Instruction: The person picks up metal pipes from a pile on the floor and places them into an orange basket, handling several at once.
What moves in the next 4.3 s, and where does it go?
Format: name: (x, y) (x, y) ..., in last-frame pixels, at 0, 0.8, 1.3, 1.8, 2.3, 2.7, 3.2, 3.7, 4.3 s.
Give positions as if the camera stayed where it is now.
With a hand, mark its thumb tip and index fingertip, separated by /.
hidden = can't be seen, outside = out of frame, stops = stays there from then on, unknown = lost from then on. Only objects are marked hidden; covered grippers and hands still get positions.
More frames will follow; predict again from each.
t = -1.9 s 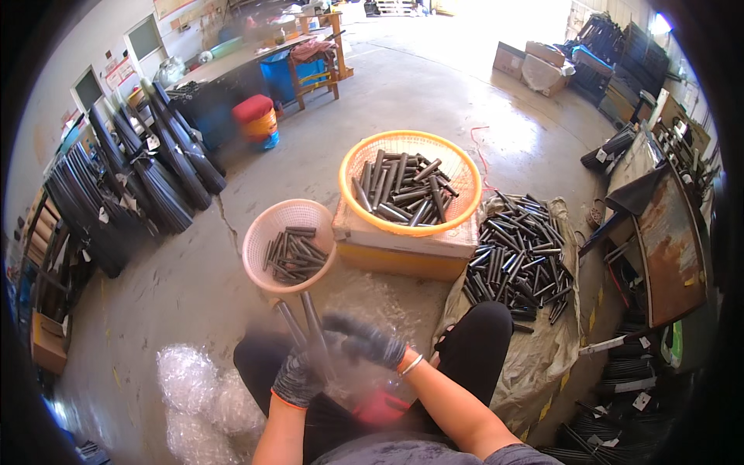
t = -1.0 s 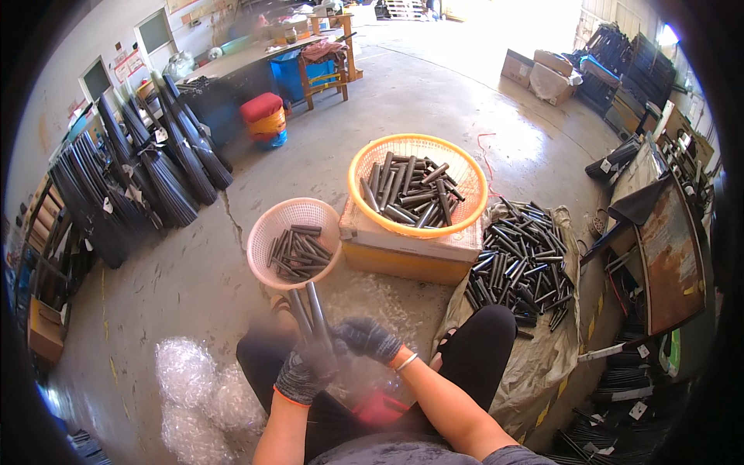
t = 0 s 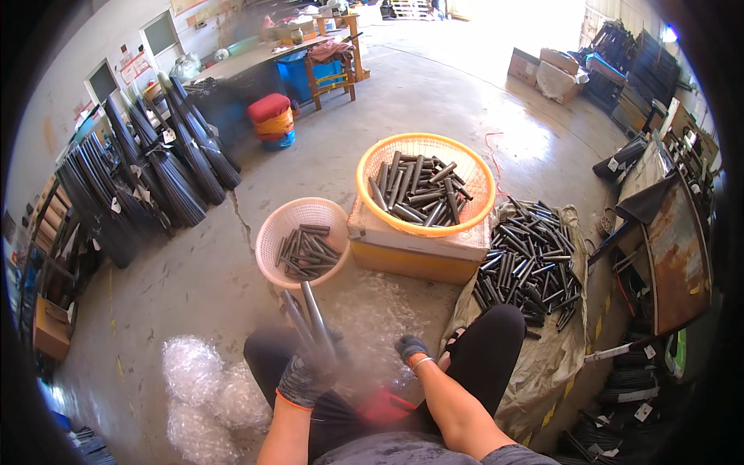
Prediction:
bunch of dark metal pipes: (309, 323) (297, 319) (304, 317) (305, 312) (295, 318) (308, 318) (305, 323) (297, 332) (297, 340)
left hand: (321, 352)/(329, 335) (312, 352)/(322, 337) (323, 352)/(332, 336) (322, 346)/(330, 333) (321, 356)/(325, 339) (331, 354)/(335, 339) (328, 360)/(334, 346) (317, 367)/(327, 354) (327, 359)/(331, 347)
right hand: (393, 344)/(398, 342) (378, 333)/(382, 325) (384, 334)/(390, 332) (340, 331)/(326, 324) (378, 326)/(382, 321) (345, 326)/(342, 325) (359, 317)/(357, 307) (410, 296)/(413, 289) (354, 320)/(354, 330)

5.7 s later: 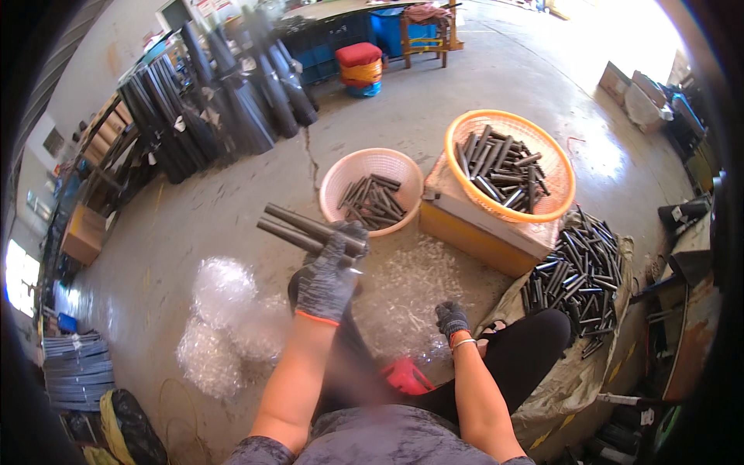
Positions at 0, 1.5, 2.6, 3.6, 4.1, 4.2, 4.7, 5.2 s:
bunch of dark metal pipes: (312, 235) (316, 235) (315, 241) (397, 275) (374, 240) (363, 219) (361, 200) hidden
left hand: (338, 238)/(344, 227) (346, 247)/(345, 236) (345, 251)/(345, 236) (408, 282)/(410, 282) (380, 243)/(378, 245) (367, 225)/(363, 228) (391, 224)/(391, 223) (470, 177)/(466, 165)
right hand: (432, 310)/(437, 307) (435, 317)/(438, 319) (394, 290)/(390, 291) (400, 333)/(406, 328) (396, 339)/(404, 331) (394, 339)/(402, 331) (390, 339)/(396, 331) (373, 345)/(375, 335)

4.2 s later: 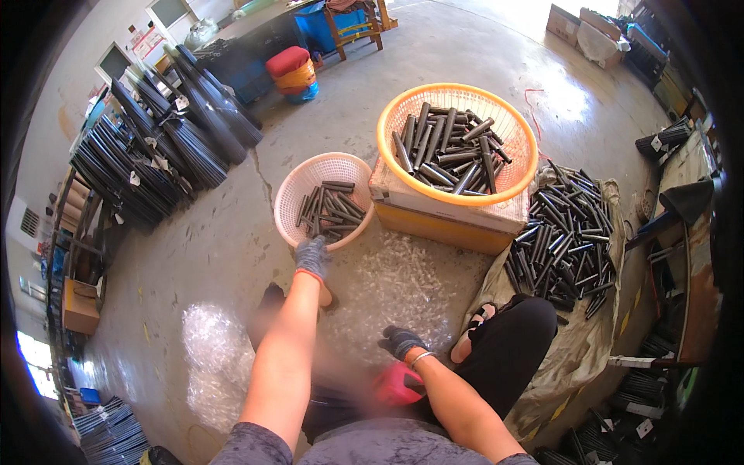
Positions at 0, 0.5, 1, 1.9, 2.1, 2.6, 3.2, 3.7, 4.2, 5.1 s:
bunch of dark metal pipes: (314, 234) (306, 215) hidden hidden hidden hidden hidden hidden hidden hidden
bunch of dark metal pipes: hidden hidden hidden (415, 145) (417, 145) (385, 188) (337, 276) (374, 310) (376, 337) (370, 359)
left hand: (322, 237)/(320, 241) (343, 233)/(344, 230) (414, 163)/(408, 150) (425, 158)/(415, 156) (426, 164)/(416, 154) (379, 208)/(381, 191) (341, 324)/(343, 296) (376, 350)/(368, 304) (382, 367)/(381, 338) (386, 359)/(392, 338)
right hand: (379, 344)/(386, 333) (375, 345)/(381, 335) (354, 359)/(354, 348) (340, 357)/(336, 353) (337, 358)/(333, 354) (356, 322)/(360, 301) (373, 307)/(369, 303) (367, 326)/(360, 319) (376, 321)/(363, 308) (389, 296)/(376, 306)

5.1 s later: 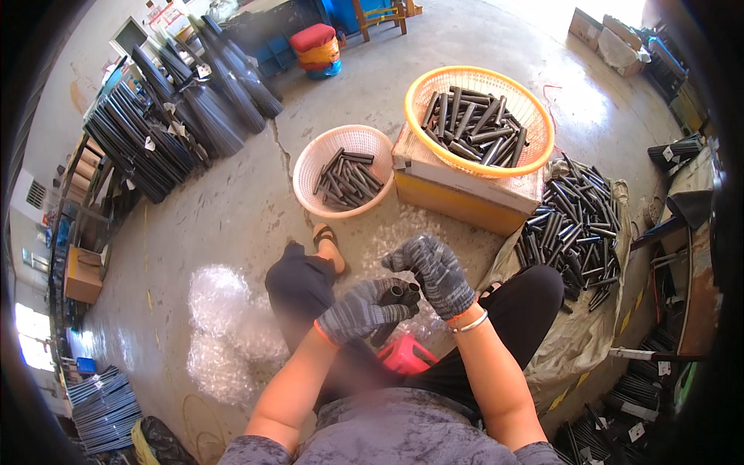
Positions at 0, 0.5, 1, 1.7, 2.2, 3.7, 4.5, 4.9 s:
bunch of dark metal pipes: (393, 312) (361, 327) (316, 295) (342, 314) (340, 303) (346, 297) (343, 294) (347, 288)
left hand: (409, 311)/(415, 291) (358, 331)/(378, 305) (323, 275)/(333, 256) (340, 273)/(359, 265) (339, 273)/(355, 260) (347, 277)/(360, 265) (348, 280)/(361, 267) (357, 278)/(373, 262)
right hand: (417, 246)/(404, 256) (446, 222)/(445, 239) (397, 287)/(406, 285) (371, 287)/(365, 252) (437, 285)/(441, 283) (413, 269)/(413, 267) (390, 264)/(388, 246) (428, 276)/(430, 280)

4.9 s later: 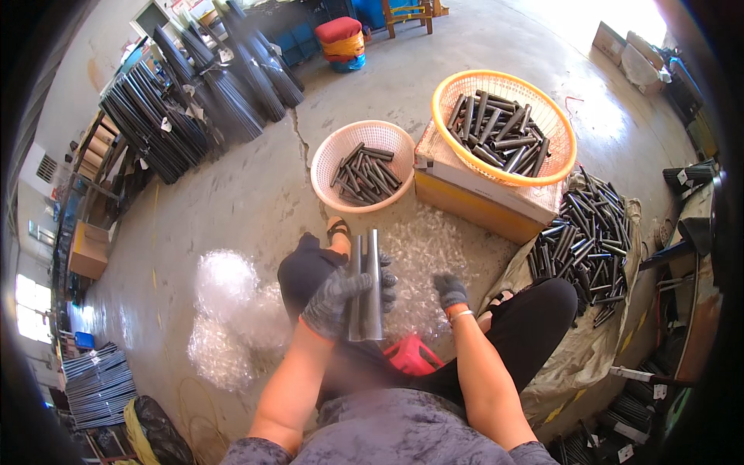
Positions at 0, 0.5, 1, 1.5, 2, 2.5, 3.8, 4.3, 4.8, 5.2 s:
bunch of dark metal pipes: (366, 286) (357, 282) (362, 281) (354, 276) (360, 274) (353, 270) (341, 265) (350, 266) (353, 264) (341, 265)
left hand: (378, 276)/(393, 261) (359, 277)/(380, 261) (361, 279)/(376, 264) (356, 277)/(374, 261) (363, 274)/(380, 260) (361, 274)/(378, 259) (350, 278)/(367, 261) (349, 285)/(369, 267) (356, 281)/(377, 264) (343, 287)/(366, 266)
right hand: (440, 278)/(442, 283) (386, 270)/(379, 273) (426, 260)/(430, 251) (442, 289)/(446, 291) (392, 269)/(383, 267) (416, 260)/(418, 244) (443, 284)/(449, 279) (404, 279)/(404, 284) (385, 276)/(379, 241) (440, 285)/(440, 286)

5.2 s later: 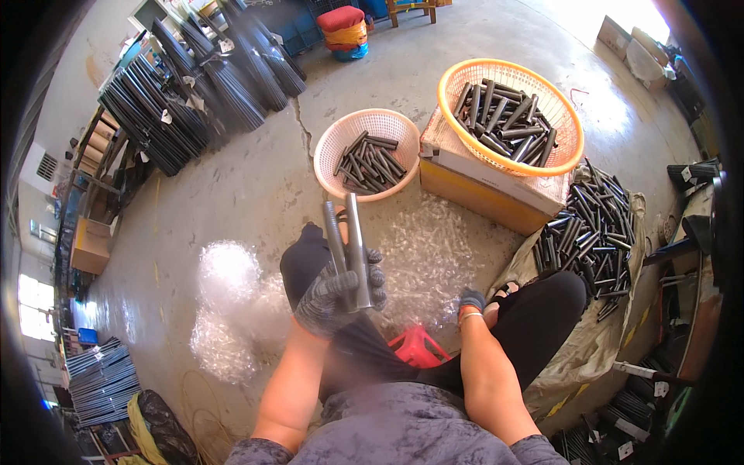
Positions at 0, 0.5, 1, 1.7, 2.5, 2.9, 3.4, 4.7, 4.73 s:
bunch of dark metal pipes: (348, 253) (355, 250) (353, 252) (354, 246) (349, 244) (346, 243) (355, 236) (334, 245) (334, 245)
left hand: (351, 277)/(374, 255) (358, 276)/(380, 256) (358, 277)/(383, 259) (354, 274)/(376, 255) (355, 277)/(376, 259) (359, 280)/(374, 259) (367, 280)/(387, 261) (359, 284)/(376, 272) (358, 285)/(375, 273)
right hand: (446, 275)/(445, 276) (394, 270)/(382, 267) (424, 248)/(428, 225) (439, 252)/(442, 242) (414, 244)/(413, 220) (438, 276)/(442, 275) (389, 270)/(379, 263) (439, 252)/(440, 243) (430, 251)/(429, 236)

